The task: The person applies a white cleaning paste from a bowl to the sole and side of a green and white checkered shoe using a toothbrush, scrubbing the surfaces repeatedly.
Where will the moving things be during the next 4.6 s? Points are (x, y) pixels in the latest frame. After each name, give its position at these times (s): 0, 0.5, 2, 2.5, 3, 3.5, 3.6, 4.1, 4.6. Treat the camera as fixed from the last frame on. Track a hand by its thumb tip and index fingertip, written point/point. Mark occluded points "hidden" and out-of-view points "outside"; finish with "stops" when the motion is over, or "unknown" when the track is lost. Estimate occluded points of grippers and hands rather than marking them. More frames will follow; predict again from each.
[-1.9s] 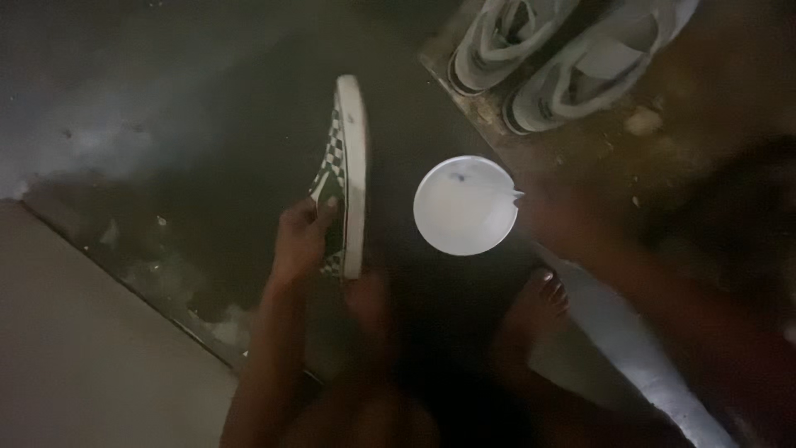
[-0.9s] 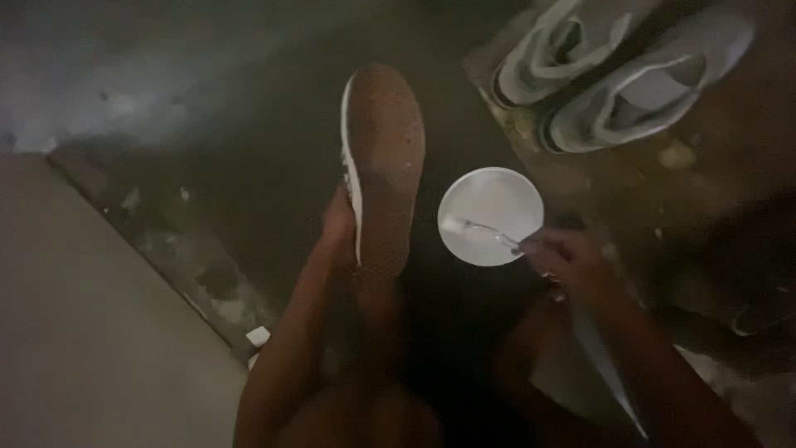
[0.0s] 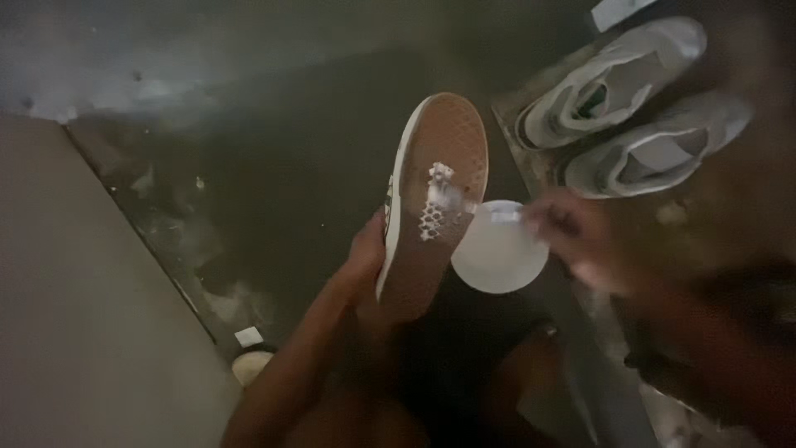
green and white checkered shoe: (430, 207) (432, 213) (441, 224) (435, 226) (439, 226) (438, 228) (435, 229) (392, 197) (401, 181)
clear toothbrush: (496, 212) (482, 246) (497, 238) (502, 238) (503, 223) (503, 217) (505, 226) (543, 257) (533, 277)
left hand: (384, 206)/(395, 214) (386, 206)/(392, 216) (398, 204)/(403, 223) (392, 213)/(402, 226) (399, 213)/(408, 232) (402, 211)/(405, 232) (404, 208)/(410, 239) (365, 204)/(382, 211) (358, 171)/(384, 177)
right hand: (531, 219)/(522, 215) (518, 246)/(511, 247) (530, 248)/(519, 247) (532, 251)/(527, 240) (543, 235)/(529, 230) (545, 235)/(536, 236) (538, 236)/(529, 225) (572, 276)/(575, 285) (563, 288)/(556, 278)

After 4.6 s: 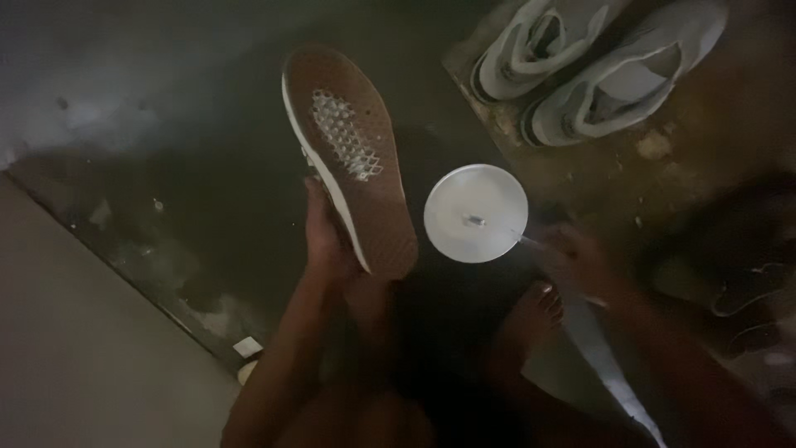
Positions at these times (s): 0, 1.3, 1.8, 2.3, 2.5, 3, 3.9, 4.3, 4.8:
green and white checkered shoe: (352, 163) (406, 179) (412, 191) (418, 195) (427, 204) (419, 189) (434, 200) (419, 188) (428, 202)
clear toothbrush: (516, 235) (481, 203) (486, 206) (474, 212) (485, 197) (476, 217) (487, 213) (482, 237) (520, 160)
left hand: (298, 162)/(336, 161) (363, 179)/(381, 174) (364, 184)/(396, 180) (370, 194)/(403, 192) (385, 190)/(411, 198) (366, 188)/(397, 199) (400, 185)/(423, 209) (373, 177)/(397, 190) (385, 200)/(417, 215)
right hand: (547, 242)/(540, 231) (511, 203)/(509, 199) (529, 215)/(520, 213) (510, 217)/(504, 210) (515, 200)/(516, 195) (511, 225)/(512, 217) (520, 224)/(520, 214) (519, 252)/(512, 234) (557, 183)/(557, 175)

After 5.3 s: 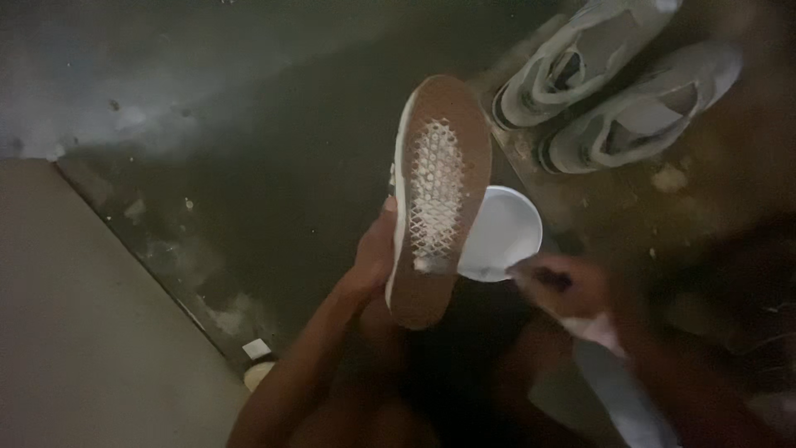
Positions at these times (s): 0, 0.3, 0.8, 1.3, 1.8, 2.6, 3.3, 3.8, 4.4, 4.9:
green and white checkered shoe: (435, 202) (451, 222) (450, 219) (419, 197) (389, 183) (417, 182) (431, 195) (427, 194) (433, 197) (438, 202)
clear toothbrush: (488, 271) (528, 169) (511, 208) (513, 258) (528, 261) (492, 268) (511, 228) (513, 251) (518, 234) (507, 253)
left hand: (390, 196)/(415, 212) (422, 210)/(428, 225) (412, 204)/(434, 216) (373, 207)/(382, 209) (343, 201)/(364, 205) (373, 193)/(397, 198) (389, 193)/(405, 204) (385, 192)/(403, 200) (391, 196)/(407, 200) (390, 197)/(408, 201)
right hand: (519, 277)/(522, 268) (559, 185)/(559, 176) (541, 223)/(548, 208) (544, 270)/(541, 259) (538, 265)/(544, 263) (524, 275)/(519, 273) (543, 242)/(544, 230) (559, 274)/(564, 243) (550, 243)/(553, 236) (543, 265)/(541, 254)

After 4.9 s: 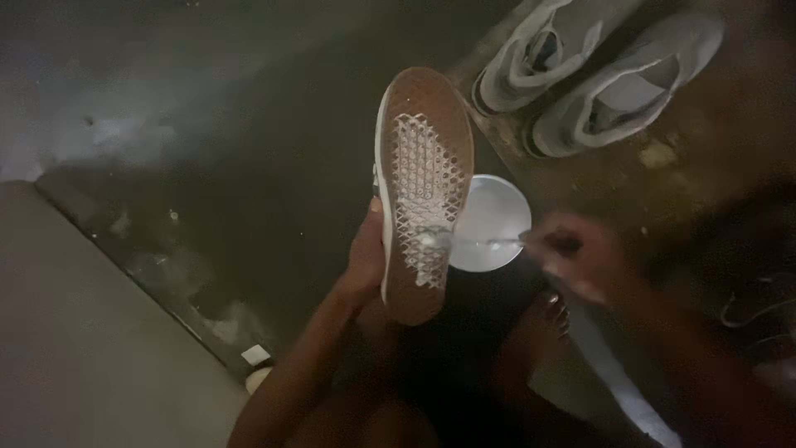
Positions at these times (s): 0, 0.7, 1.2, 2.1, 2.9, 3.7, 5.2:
green and white checkered shoe: (422, 195) (409, 178) (439, 192) (440, 198) (430, 192) (375, 179) (431, 238)
clear toothbrush: (495, 241) (480, 262) (496, 203) (512, 191) (523, 179) (528, 227) (536, 193)
left hand: (372, 195)/(392, 197) (368, 177)/(378, 189) (391, 192)/(405, 199) (391, 188)/(415, 200) (385, 196)/(412, 199) (335, 188)/(354, 199) (388, 229)/(393, 240)
right hand: (531, 252)/(530, 240) (511, 265)/(512, 258) (537, 213)/(541, 200) (552, 204)/(554, 195) (558, 199)/(558, 189) (562, 237)/(566, 223) (570, 213)/(569, 204)

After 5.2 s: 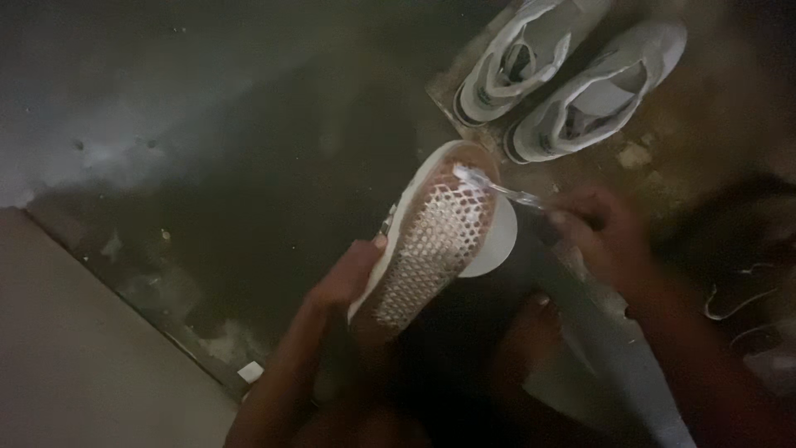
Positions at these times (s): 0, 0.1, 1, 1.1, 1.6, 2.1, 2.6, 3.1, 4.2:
green and white checkered shoe: (423, 245) (426, 246) (422, 237) (420, 233) (412, 223) (373, 202) (377, 212) (400, 233) (417, 248)
clear toothbrush: (522, 198) (511, 211) (516, 219) (500, 247) (492, 250) (505, 238) (507, 252) (498, 209) (492, 210)
left hand: (381, 238)/(386, 249) (391, 238)/(413, 256) (385, 232)/(381, 242) (384, 231)/(378, 240) (361, 221)/(385, 219) (328, 207)/(342, 215) (334, 211)/(353, 216) (369, 217)/(381, 219) (376, 240)/(371, 251)
right hand: (556, 216)/(555, 207) (544, 225)/(545, 215) (543, 228)/(548, 218) (532, 250)/(537, 245) (522, 253)/(522, 243) (532, 261)/(529, 246) (541, 250)/(529, 250) (525, 215)/(529, 206) (521, 221)/(526, 210)

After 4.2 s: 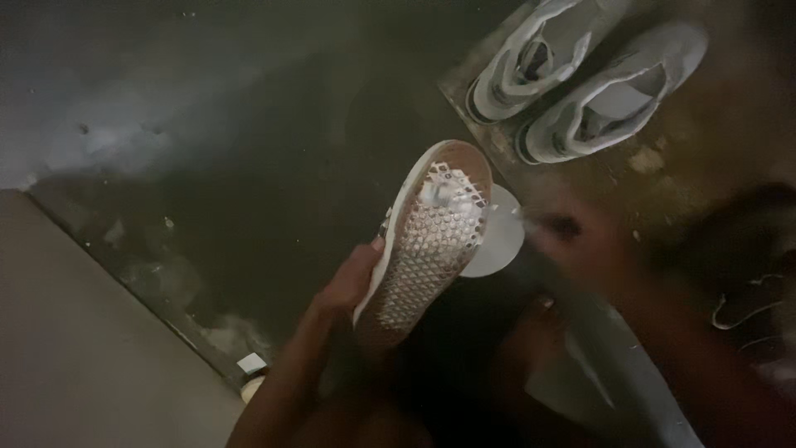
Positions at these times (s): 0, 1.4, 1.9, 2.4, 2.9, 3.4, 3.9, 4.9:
clear toothbrush: (500, 210) (475, 243) (512, 204) (525, 213) (525, 190) (525, 191) (515, 212) (536, 221)
left hand: (381, 236)/(375, 246) (408, 223)/(412, 235) (385, 241)/(382, 251) (379, 236)/(405, 254) (381, 240)/(412, 256) stops
right hand: (530, 222)/(535, 211) (513, 256)/(506, 250) (541, 216)/(549, 204) (568, 228)/(568, 214) (565, 209)/(565, 200) (567, 210)/(570, 197) (549, 228)/(546, 215) (571, 235)/(570, 221)

